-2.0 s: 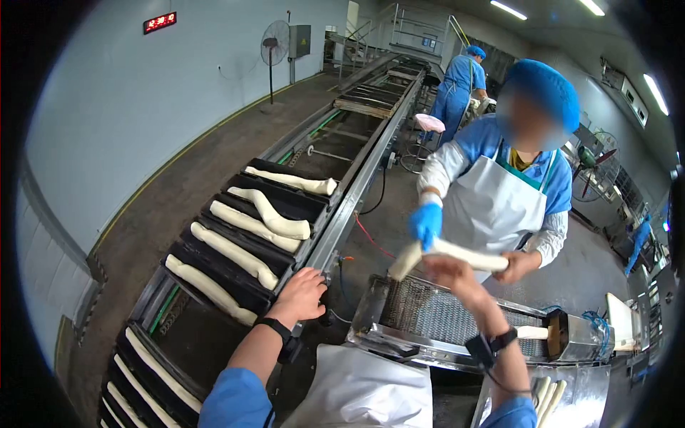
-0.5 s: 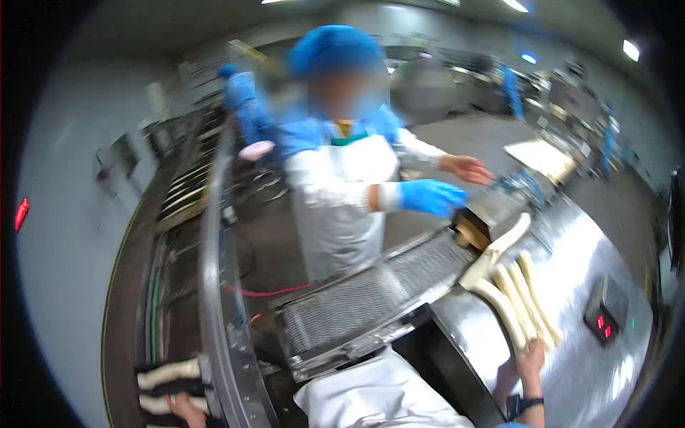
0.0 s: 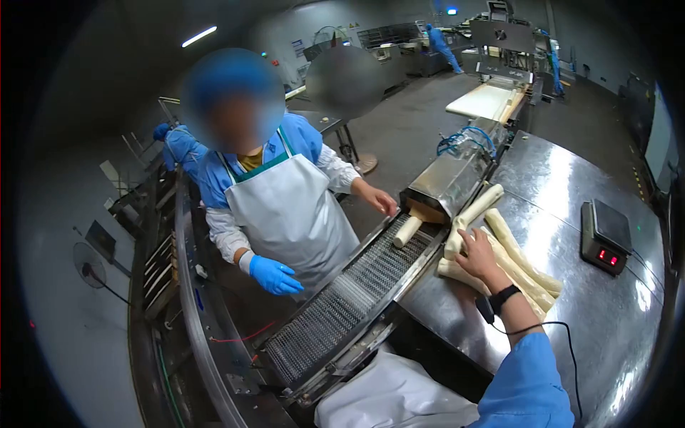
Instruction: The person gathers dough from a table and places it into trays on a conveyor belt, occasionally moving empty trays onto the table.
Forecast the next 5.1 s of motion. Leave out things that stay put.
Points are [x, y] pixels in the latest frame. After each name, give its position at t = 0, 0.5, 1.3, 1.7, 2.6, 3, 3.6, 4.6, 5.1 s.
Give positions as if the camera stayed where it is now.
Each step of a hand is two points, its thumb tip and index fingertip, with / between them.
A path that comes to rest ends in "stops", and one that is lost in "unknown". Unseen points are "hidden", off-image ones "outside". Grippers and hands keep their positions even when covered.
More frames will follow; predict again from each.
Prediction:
dough log: [409, 254] [480, 203] [527, 223] [509, 224] [520, 241] stops
dough log: [408, 230] [408, 230] [408, 230] [408, 230] [408, 230] [408, 230] [408, 230] [463, 215] [520, 233]

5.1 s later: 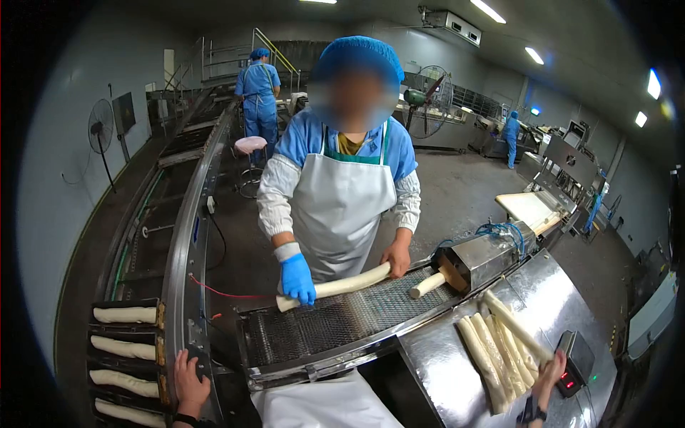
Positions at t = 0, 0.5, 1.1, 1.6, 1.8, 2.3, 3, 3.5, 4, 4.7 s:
dough log: [482, 361] [482, 361] [482, 361] [482, 361] [482, 361] [482, 361] [482, 361] [482, 361] [482, 361] [396, 372]
dough log: [519, 328] [524, 373] [494, 346] stops
dough log: [428, 285] [428, 285] [428, 285] [428, 285] [428, 285] [428, 285] [337, 343] [168, 398] [135, 411] [122, 415]
right hand: [552, 357]/[556, 351] [516, 401]/[520, 400] unknown

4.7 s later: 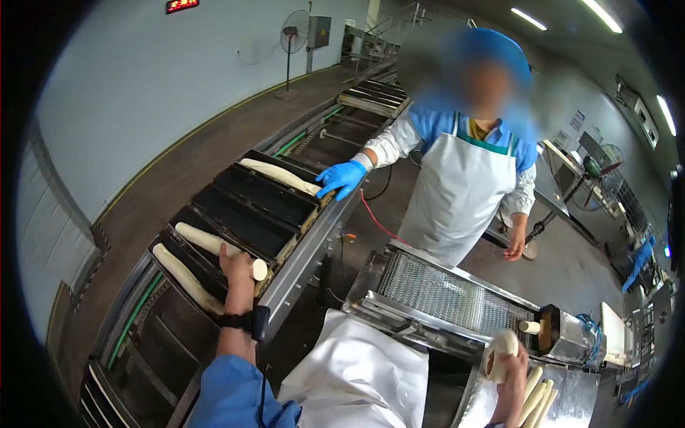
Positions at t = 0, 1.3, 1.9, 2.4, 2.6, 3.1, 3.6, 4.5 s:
dough log: [501, 353] [204, 262] [166, 296] [166, 296] hidden hidden hidden hidden
dough log: [216, 246] [170, 287] [170, 287] hidden hidden hidden hidden hidden
dough log: [532, 382] [496, 387] [205, 271] [178, 295] [156, 292] hidden hidden hidden
dough log: [529, 326] [529, 326] [529, 326] [485, 301] [492, 301] outside outside outside
dough log: hidden hidden hidden [548, 315] [548, 315] [548, 315] [548, 315] [524, 316]
left hand: [247, 257]/[226, 243] [215, 261]/[201, 257] [193, 267]/[190, 264] [198, 306]/[183, 295] [183, 312]/[167, 294] [307, 274]/[317, 256] [320, 267]/[328, 251] [318, 263]/[322, 249]
right hand: [505, 356]/[503, 343] [489, 393]/[485, 385] [380, 330]/[362, 288] [425, 295]/[427, 287] [459, 301]/[466, 291] outside [489, 382]/[504, 376] [502, 347]/[511, 340]

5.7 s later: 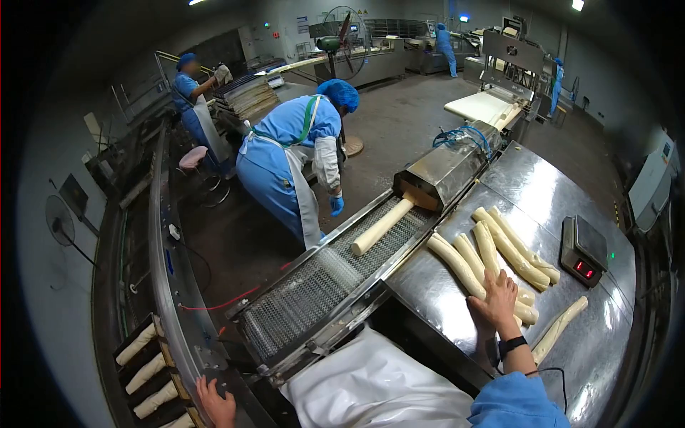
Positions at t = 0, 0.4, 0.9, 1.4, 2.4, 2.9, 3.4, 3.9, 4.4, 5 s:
dough log: [488, 253] [499, 252] [502, 245] [494, 260] stops
dough log: [382, 226] [382, 226] [382, 226] [348, 256] [297, 313] [353, 323] [446, 273] [455, 272] stops
dough log: hidden hidden hidden [372, 244] [372, 244] [372, 244] [372, 244] [331, 265] [321, 292] [292, 317]
left hand: [225, 396]/[215, 384] [228, 394]/[215, 379] [240, 374]/[227, 363] [311, 297]/[298, 281] [279, 355]/[265, 342] [378, 351]/[376, 339] [361, 294]/[361, 278] [305, 311]/[288, 294] [307, 330]/[294, 318] [279, 354]/[267, 345]
right hand: [474, 300]/[489, 272] [486, 284]/[488, 272] [512, 260]/[519, 247] [497, 287]/[516, 266] [492, 332]/[502, 308] [419, 338]/[425, 303] [489, 304]/[494, 287] [478, 332]/[505, 301] [475, 324]/[490, 287] [480, 325]/[492, 287]

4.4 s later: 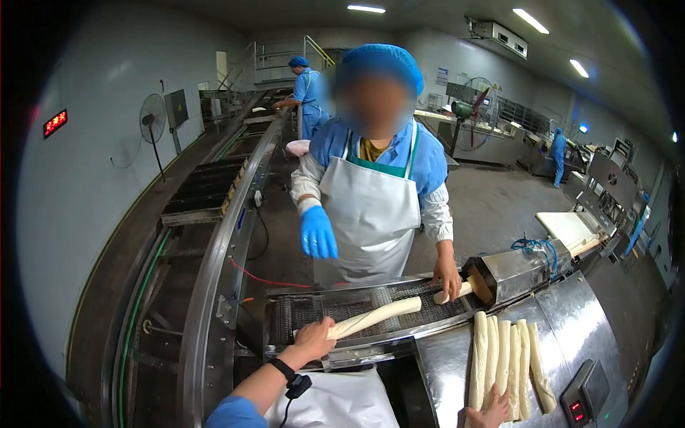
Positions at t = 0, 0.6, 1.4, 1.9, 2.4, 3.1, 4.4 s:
dough log: [478, 361] [478, 361] [478, 361] [478, 361] [478, 361] [126, 283] [135, 311]
dough log: [370, 317] [331, 326] [158, 241] [119, 364] stops
dough log: [491, 358] [491, 358] [491, 358] [491, 358] [491, 358] [137, 272] [140, 343]
left hand: [334, 342]/[330, 326] [299, 346]/[293, 333] [180, 227]/[191, 227] [225, 328]/[213, 311] [216, 374]/[211, 357] [206, 369]/[205, 356] [148, 353]/[128, 341]
right hand: [467, 411]/[497, 386] [470, 414]/[498, 387] [470, 406]/[500, 384] [469, 406]/[487, 389] [458, 396]/[467, 389] [191, 272]/[197, 219] [496, 381]/[525, 366]

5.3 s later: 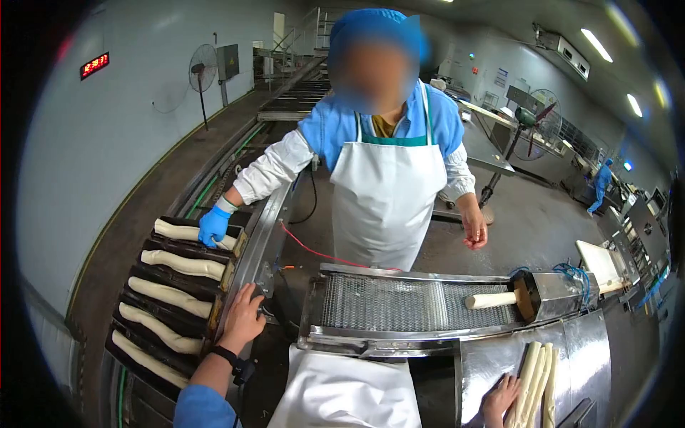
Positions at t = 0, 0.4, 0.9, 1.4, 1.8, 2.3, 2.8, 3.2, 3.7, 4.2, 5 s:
dough log: [490, 301] [490, 301] [454, 257] [495, 324] [494, 306] [501, 303] stops
dough log: hidden hidden hidden [482, 256] [482, 256] [482, 256] [482, 256] [473, 265] [455, 267] [495, 352] [495, 336]
left hand: [262, 316]/[261, 297] [262, 304]/[260, 288] [264, 283]/[264, 268] [263, 272]/[263, 259] [263, 274]/[263, 261] [261, 285]/[261, 271] [263, 285]/[262, 270] [264, 285]/[265, 270] [261, 280]/[261, 266] stops
right hand: [496, 392]/[508, 376] [468, 321]/[477, 302] [424, 291]/[424, 283] [499, 399]/[503, 397] [495, 358]/[520, 355] [503, 359]/[521, 350] [489, 364]/[513, 343] [423, 283]/[422, 266] [433, 293]/[441, 280] [501, 402]/[511, 391] [486, 358]/[515, 353]

